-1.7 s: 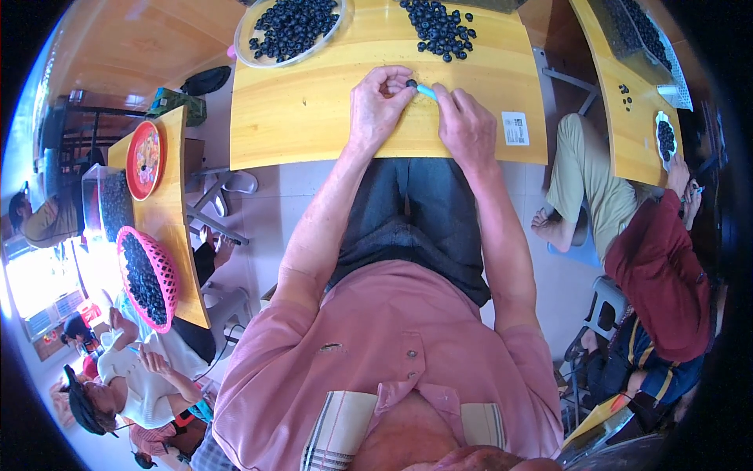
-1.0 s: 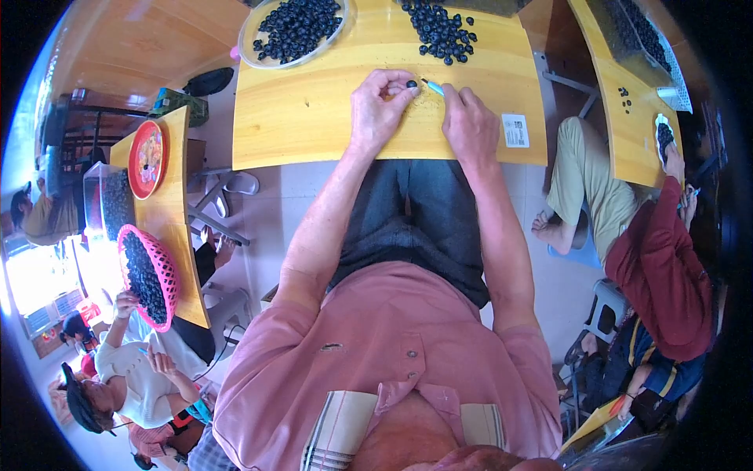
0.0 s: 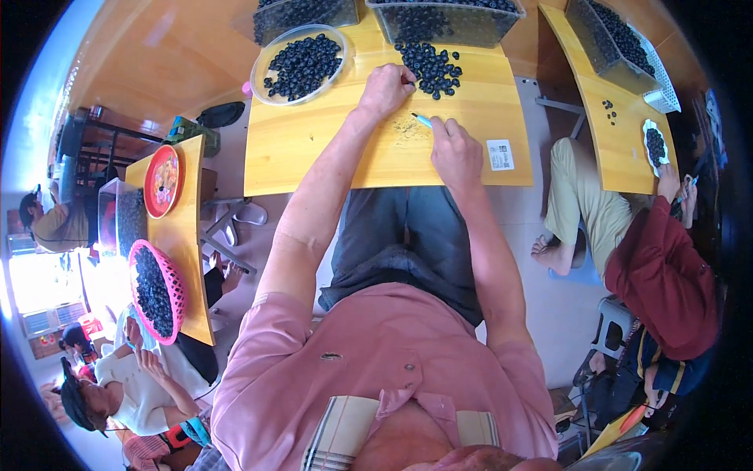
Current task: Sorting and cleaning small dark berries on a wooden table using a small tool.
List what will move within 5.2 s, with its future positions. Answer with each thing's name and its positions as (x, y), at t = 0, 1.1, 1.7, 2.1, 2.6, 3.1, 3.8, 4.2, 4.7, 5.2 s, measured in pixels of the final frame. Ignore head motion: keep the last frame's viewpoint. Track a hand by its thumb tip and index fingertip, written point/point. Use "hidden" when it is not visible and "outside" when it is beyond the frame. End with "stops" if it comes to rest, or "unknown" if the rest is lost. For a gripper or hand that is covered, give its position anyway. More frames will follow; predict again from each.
light blue craft knife: (426, 122) (424, 127) (424, 126) (424, 127) (429, 121) (431, 123) (423, 124) (426, 123) (469, 76) (448, 57)
small dark berry: (413, 82) (409, 120) (410, 119) (408, 120) (402, 112) (315, 70) hidden hidden hidden hidden
left hand: (414, 89)/(411, 79) (411, 125)/(407, 107) (411, 123)/(405, 104) (412, 125)/(404, 105) (404, 118)/(400, 109) (318, 75)/(313, 68) (336, 103)/(335, 124) (342, 106)/(338, 123) (420, 62)/(414, 42) (418, 58)/(418, 47)
right hand: (441, 135)/(436, 122) (440, 138)/(432, 123) (439, 137)/(432, 122) (438, 138)/(432, 124) (446, 134)/(440, 122) (445, 135)/(441, 122) (437, 136)/(432, 121) (438, 135)/(436, 123) (475, 87)/(468, 70) (451, 63)/(437, 47)

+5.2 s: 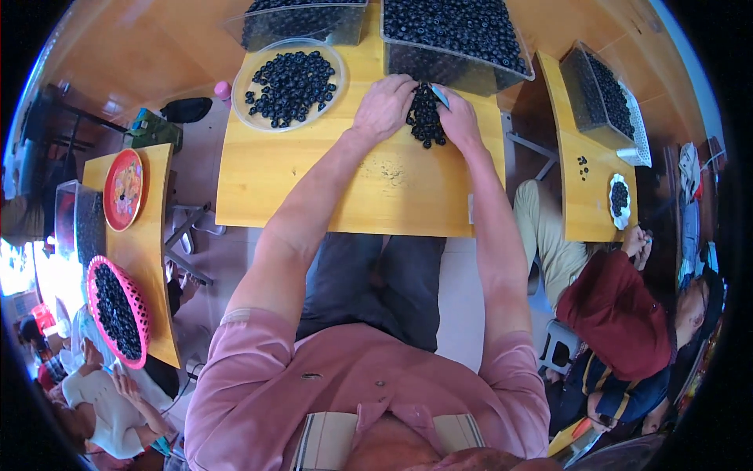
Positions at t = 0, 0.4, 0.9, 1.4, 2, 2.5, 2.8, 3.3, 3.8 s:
light blue craft knife: (442, 98) (436, 91) (433, 87) (447, 100) (477, 144) (472, 137) (473, 138) (475, 138) (467, 132)
small dark berry: hidden hidden hidden hidden hidden (432, 158) (432, 162) (420, 166) (378, 155)
left hand: (413, 96)/(416, 84) (403, 90)/(406, 81) (409, 92)/(413, 84) (413, 92)/(415, 89) (409, 112)/(410, 101) (433, 166)/(432, 155) (431, 169)/(430, 161) (423, 172)/(425, 164) (383, 160)/(381, 151)
right hand: (444, 105)/(432, 85) (432, 96)/(425, 79) (423, 93)/(417, 77) (434, 104)/(435, 89) (476, 121)/(467, 112) (470, 116)/(460, 112) (470, 117)/(459, 113) (471, 117)/(459, 114) (472, 109)/(463, 105)

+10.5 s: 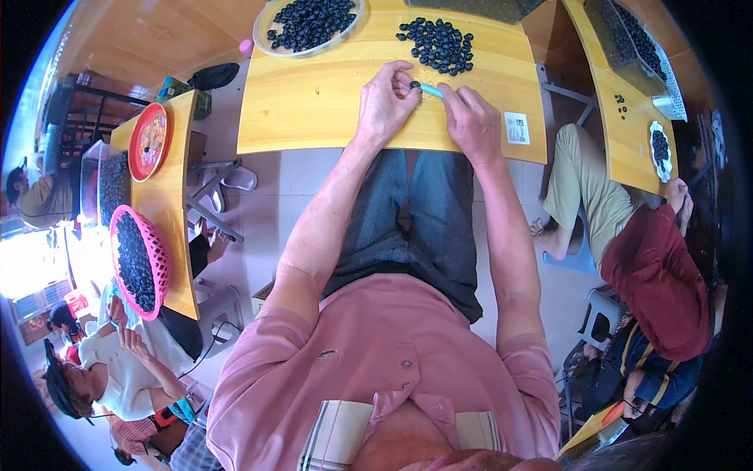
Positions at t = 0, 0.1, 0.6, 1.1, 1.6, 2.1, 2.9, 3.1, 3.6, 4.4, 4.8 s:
light blue craft knife: (435, 92) (439, 88) (444, 85) (438, 84) (438, 86) (452, 82) (454, 84) (451, 85) (440, 92) stops
small dark berry: (415, 85) (414, 83) (340, 27) hidden hidden hidden hidden hidden hidden hidden hidden
small dark berry: hidden hidden hidden hidden hidden (402, 52) (417, 77) stops
left hand: (416, 90)/(408, 67) (415, 88)/(406, 66) (343, 36)/(343, 24) (443, 56)/(444, 38) (431, 50)/(436, 45) (406, 61)/(404, 51) (425, 85)/(417, 75) (422, 90)/(415, 80) (422, 88)/(416, 70) (420, 84)/(411, 63) (421, 86)/(412, 66)
right hand: (446, 100)/(442, 86) (452, 100)/(446, 86) (460, 100)/(456, 86) (454, 101)/(452, 88) (453, 101)/(450, 87) (461, 96)/(461, 85) (464, 94)/(463, 87) (462, 96)/(461, 85) (454, 102)/(449, 87) stops

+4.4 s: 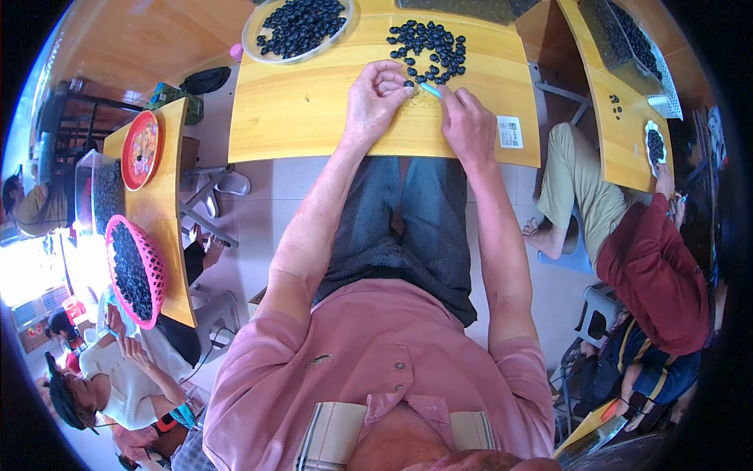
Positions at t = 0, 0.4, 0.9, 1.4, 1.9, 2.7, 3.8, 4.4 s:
light blue craft knife: (434, 92) (433, 92) (433, 93) (435, 90) (445, 86) (448, 84) (445, 86) (428, 96)
small dark berry: (408, 84) (409, 85) (410, 86) (403, 82) (303, 9) hidden hidden hidden
small dark berry: hidden hidden hidden hidden hidden (410, 72) (407, 74) (407, 89)
left hand: (411, 88)/(401, 68) (412, 91)/(402, 70) (413, 92)/(404, 72) (408, 89)/(406, 79) (318, 18)/(311, 8) (404, 76)/(414, 69) (409, 83)/(409, 72) (409, 95)/(403, 78)
right hand: (449, 105)/(442, 88) (446, 103)/(441, 89) (446, 105)/(441, 90) (447, 102)/(443, 88) (456, 98)/(454, 88) (459, 96)/(459, 90) (457, 97)/(457, 89) (444, 105)/(438, 92)

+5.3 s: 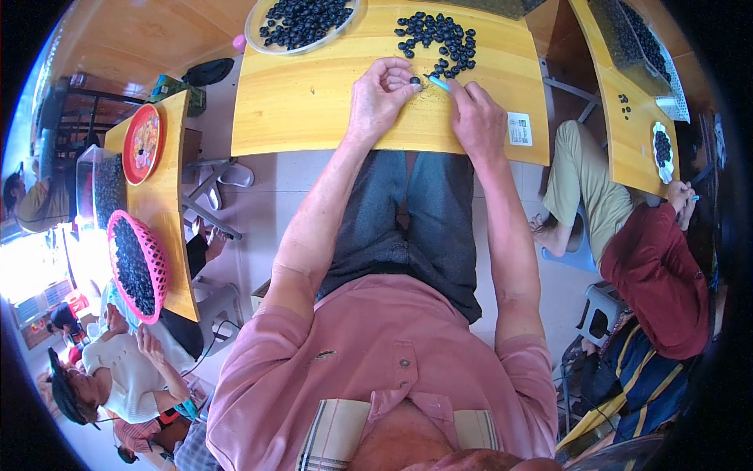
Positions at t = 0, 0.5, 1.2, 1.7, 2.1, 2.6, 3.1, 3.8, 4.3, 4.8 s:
small dark berry: (415, 80) (415, 81) (413, 79) (410, 78) (404, 75) (413, 81) (414, 83) (347, 40) hidden hidden
left hand: (417, 87)/(406, 68) (418, 88)/(408, 69) (416, 86)/(409, 72) (415, 83)/(409, 74) (409, 81)/(407, 71) (416, 86)/(409, 68) (417, 91)/(410, 69) (352, 44)/(347, 34) (400, 56)/(402, 47) (409, 66)/(407, 55)

